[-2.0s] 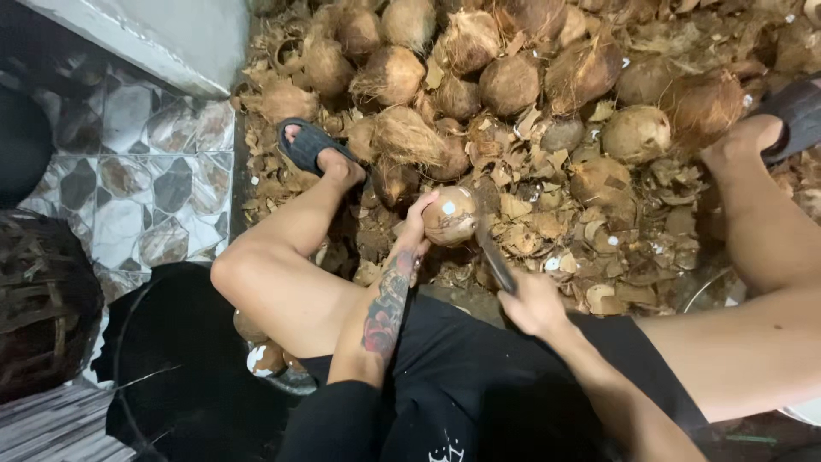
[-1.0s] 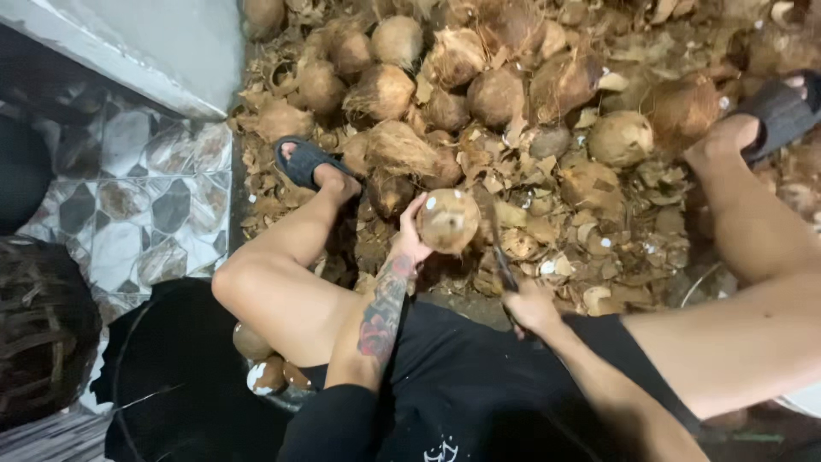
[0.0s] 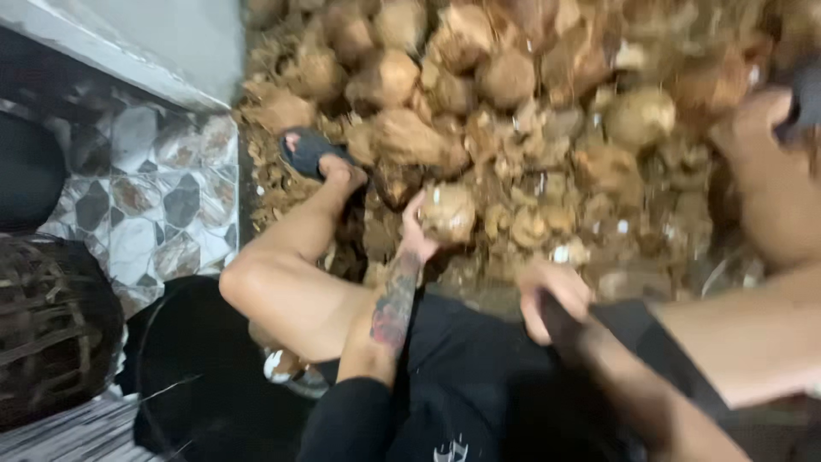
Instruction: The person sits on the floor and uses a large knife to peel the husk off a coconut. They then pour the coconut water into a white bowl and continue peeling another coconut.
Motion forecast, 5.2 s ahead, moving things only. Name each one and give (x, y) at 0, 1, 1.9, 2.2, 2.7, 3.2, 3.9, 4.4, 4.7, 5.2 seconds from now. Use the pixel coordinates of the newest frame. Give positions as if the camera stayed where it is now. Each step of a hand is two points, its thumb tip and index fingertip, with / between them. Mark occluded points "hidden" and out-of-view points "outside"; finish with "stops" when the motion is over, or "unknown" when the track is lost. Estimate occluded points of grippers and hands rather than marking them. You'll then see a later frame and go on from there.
brown coconut with white spots: (446, 214) (453, 201) outside outside outside outside outside outside outside outside
large knife with black handle: (603, 359) (497, 243) outside outside outside outside outside outside outside outside
left hand: (422, 181)/(441, 185) (442, 195)/(447, 181) outside outside outside outside outside outside outside outside
right hand: (513, 296)/(518, 296) (499, 301)/(506, 304) outside outside outside outside/(817, 400) (806, 385)/(798, 395) stops

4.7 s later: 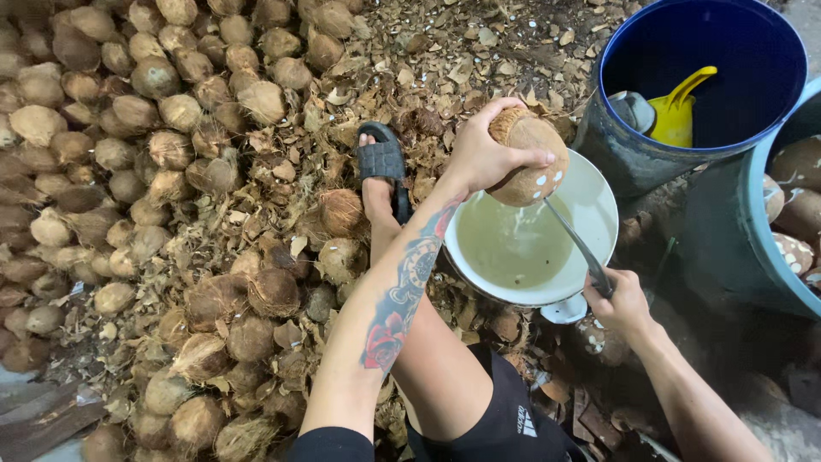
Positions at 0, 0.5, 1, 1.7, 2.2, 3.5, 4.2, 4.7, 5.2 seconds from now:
brown coconut with white spots: (527, 158) (523, 158) (524, 158) (529, 156) (530, 155) (532, 167) (540, 163) (548, 162) (550, 162)
left hand: (548, 170)/(526, 117) (546, 165)/(521, 118) (549, 158)/(523, 112) (551, 166)/(526, 115) (554, 165)/(528, 115) (561, 175)/(532, 120) (568, 176)/(544, 117) (574, 177)/(558, 117) (579, 181)/(558, 114)

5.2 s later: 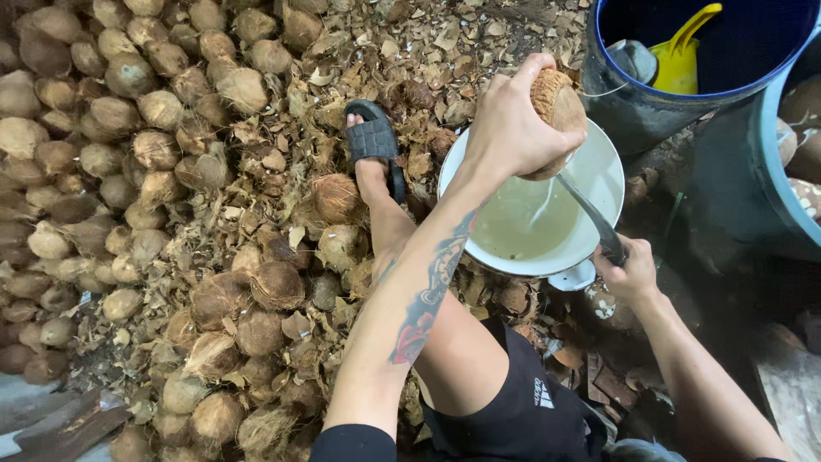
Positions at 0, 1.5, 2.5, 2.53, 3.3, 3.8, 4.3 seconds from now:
brown coconut with white spots: (548, 123) (549, 121) (183, 143) (168, 181) outside (318, 449) (316, 459)
large knife with black handle: (593, 216) (619, 210) (584, 225) (563, 235) outside outside (338, 459)
left hand: (580, 141)/(553, 68) (539, 160)/(584, 104) (133, 198)/(192, 141) (123, 231)/(164, 188) outside/(294, 455) outside/(321, 431) outside/(306, 443)
right hand: (601, 257)/(617, 271) (602, 267)/(604, 279) (547, 222)/(559, 221) (528, 229)/(542, 221) outside outside outside

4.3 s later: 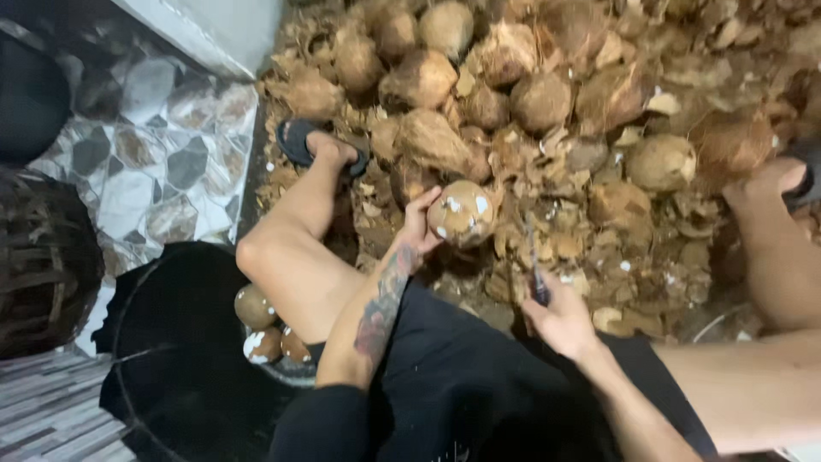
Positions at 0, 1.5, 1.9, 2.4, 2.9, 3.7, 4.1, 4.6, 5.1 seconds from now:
large knife with black handle: (535, 263) (502, 257) (613, 233) (544, 259) (522, 259) (654, 294) (530, 272) (504, 261) hidden
left hand: (444, 190)/(462, 196) (434, 185)/(457, 187) (430, 191)/(452, 199) (426, 188)/(443, 189) (430, 191)/(442, 184) (435, 190)/(459, 201) (421, 192)/(445, 199) (440, 187)/(458, 196) (448, 188)/(461, 203)
right hand: (523, 312)/(526, 321) (510, 309)/(514, 316) (544, 308)/(553, 314) (532, 305)/(534, 309) (514, 306)/(516, 325) (550, 311)/(553, 316) (519, 318)/(521, 317) (504, 310)/(506, 307) (526, 341)/(539, 339)

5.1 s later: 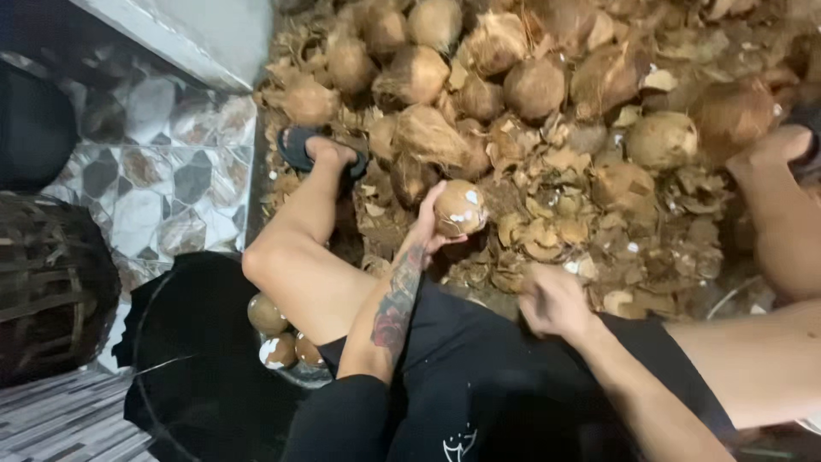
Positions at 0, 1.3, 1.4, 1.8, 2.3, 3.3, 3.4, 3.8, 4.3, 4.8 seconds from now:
brown coconut with white spots: (460, 209) (465, 220) (459, 214) (465, 210) (458, 218) (455, 223) (455, 224) (460, 217) (472, 225) (467, 222)
large knife with black handle: hidden (531, 278) (543, 253) (514, 247) (608, 380) (563, 254) (628, 321) (527, 245) (544, 261) (511, 248)
left hand: (446, 191)/(461, 205) (447, 197)/(458, 199) (434, 199)/(451, 200) (446, 203)/(455, 199) (443, 192)/(456, 204) (439, 200)/(456, 204) (437, 201)/(456, 206) (426, 198)/(452, 197) (453, 197)/(467, 202) (456, 196)/(463, 200)
right hand: (535, 337)/(547, 333) (523, 299)/(530, 323) (533, 300)/(534, 325) (525, 310)/(539, 322) (515, 295)/(520, 290) (535, 317)/(538, 315) (536, 320)/(539, 324) (525, 314)/(532, 307) (538, 306)/(537, 309) (524, 307)/(532, 301)

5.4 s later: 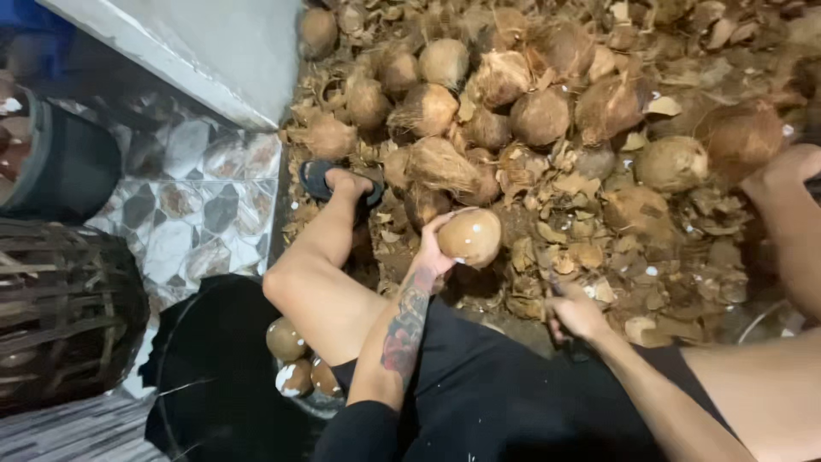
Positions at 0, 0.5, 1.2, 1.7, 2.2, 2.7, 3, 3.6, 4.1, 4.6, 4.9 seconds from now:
brown coconut with white spots: (470, 237) (471, 239) (469, 234) (467, 224) (467, 226) (470, 223) (464, 219) (471, 223) (468, 233) (465, 228) (470, 234)
large knife with black handle: (552, 280) (550, 274) (539, 256) (532, 289) (552, 324) (511, 275) (646, 246) (563, 255) (538, 284) (509, 271) (548, 254)
right hand: (544, 311)/(549, 319) (537, 310)/(542, 328) (541, 317)/(551, 325) (520, 322)/(528, 322) (549, 353)/(580, 344) (511, 332)/(515, 332) (526, 321)/(541, 323) (541, 324)/(556, 303) (533, 319)/(535, 328) (519, 323)/(527, 327) (541, 310)/(545, 307)

